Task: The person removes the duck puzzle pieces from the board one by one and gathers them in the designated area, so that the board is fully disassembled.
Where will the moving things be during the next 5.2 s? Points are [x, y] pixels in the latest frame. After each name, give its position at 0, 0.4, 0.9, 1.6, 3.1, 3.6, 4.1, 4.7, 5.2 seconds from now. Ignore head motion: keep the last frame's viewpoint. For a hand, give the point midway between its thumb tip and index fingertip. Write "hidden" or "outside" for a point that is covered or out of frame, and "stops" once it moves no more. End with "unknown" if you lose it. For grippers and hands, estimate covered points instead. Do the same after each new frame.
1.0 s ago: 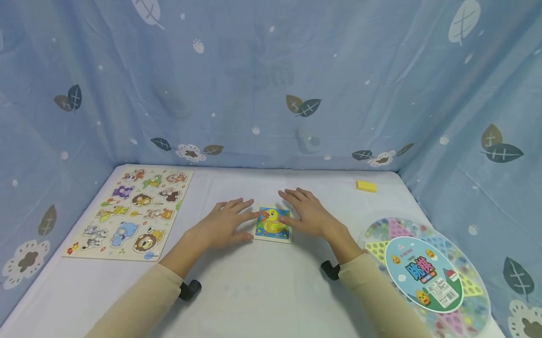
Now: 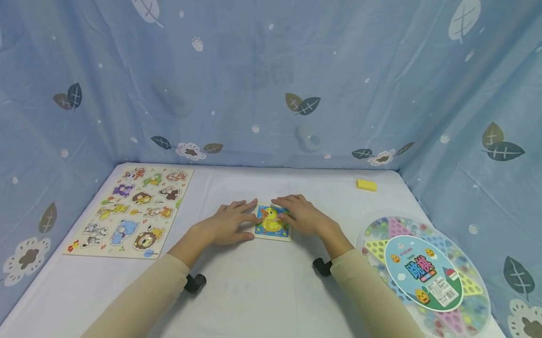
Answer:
right hand: [276, 210] [269, 214] [266, 216] [265, 217] [265, 216] [273, 217] stops

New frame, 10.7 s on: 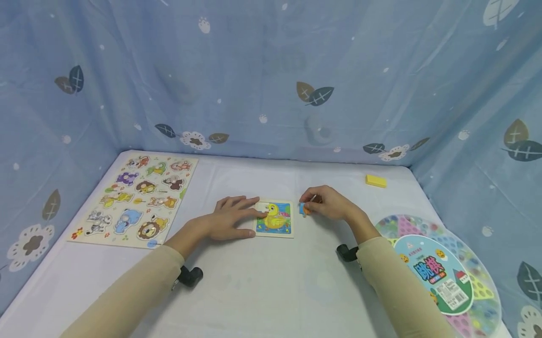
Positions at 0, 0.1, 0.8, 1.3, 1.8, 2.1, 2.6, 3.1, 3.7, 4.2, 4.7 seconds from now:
right hand: [305, 206] [305, 206] [304, 205] [297, 202] [281, 203] [275, 206] [271, 207] [270, 208] [271, 208] [271, 206] [273, 203]

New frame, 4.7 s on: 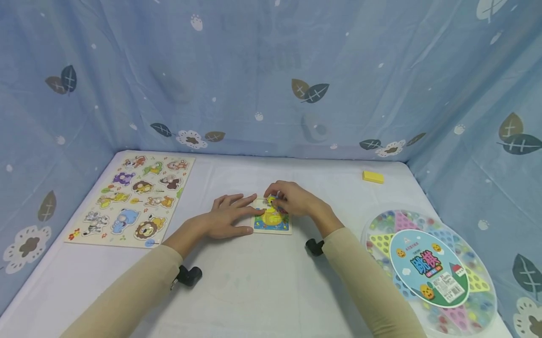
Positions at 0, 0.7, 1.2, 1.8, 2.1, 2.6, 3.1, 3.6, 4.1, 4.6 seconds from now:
yellow duck head puzzle piece: [271, 200] [283, 198] [297, 200] [310, 201] [312, 201] [315, 205] [314, 205] [313, 206] [312, 206] hidden
right hand: [270, 201] [283, 199] [297, 202] [310, 202] [315, 203] [317, 205] [316, 204] [315, 205] [303, 199] [287, 200]

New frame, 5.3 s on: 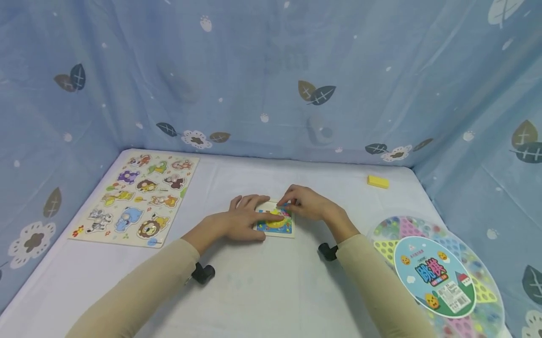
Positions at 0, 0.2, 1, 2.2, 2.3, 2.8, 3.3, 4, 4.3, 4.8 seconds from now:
blue corner puzzle piece: [286, 207] [286, 207] [286, 206] [285, 207] [286, 206] [294, 202] [311, 201] [331, 203] [334, 206] [335, 209]
right hand: [283, 209] [283, 211] [284, 212] [286, 206] [287, 205] [294, 199] [314, 198] [334, 201] [337, 203] [338, 205]

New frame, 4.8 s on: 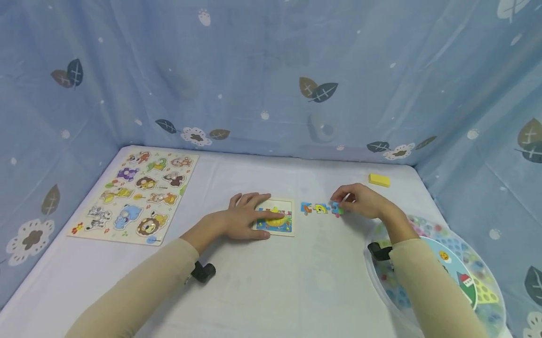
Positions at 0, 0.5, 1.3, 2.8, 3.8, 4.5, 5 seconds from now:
right hand: [339, 204] [335, 205] [301, 203] [263, 211] stops

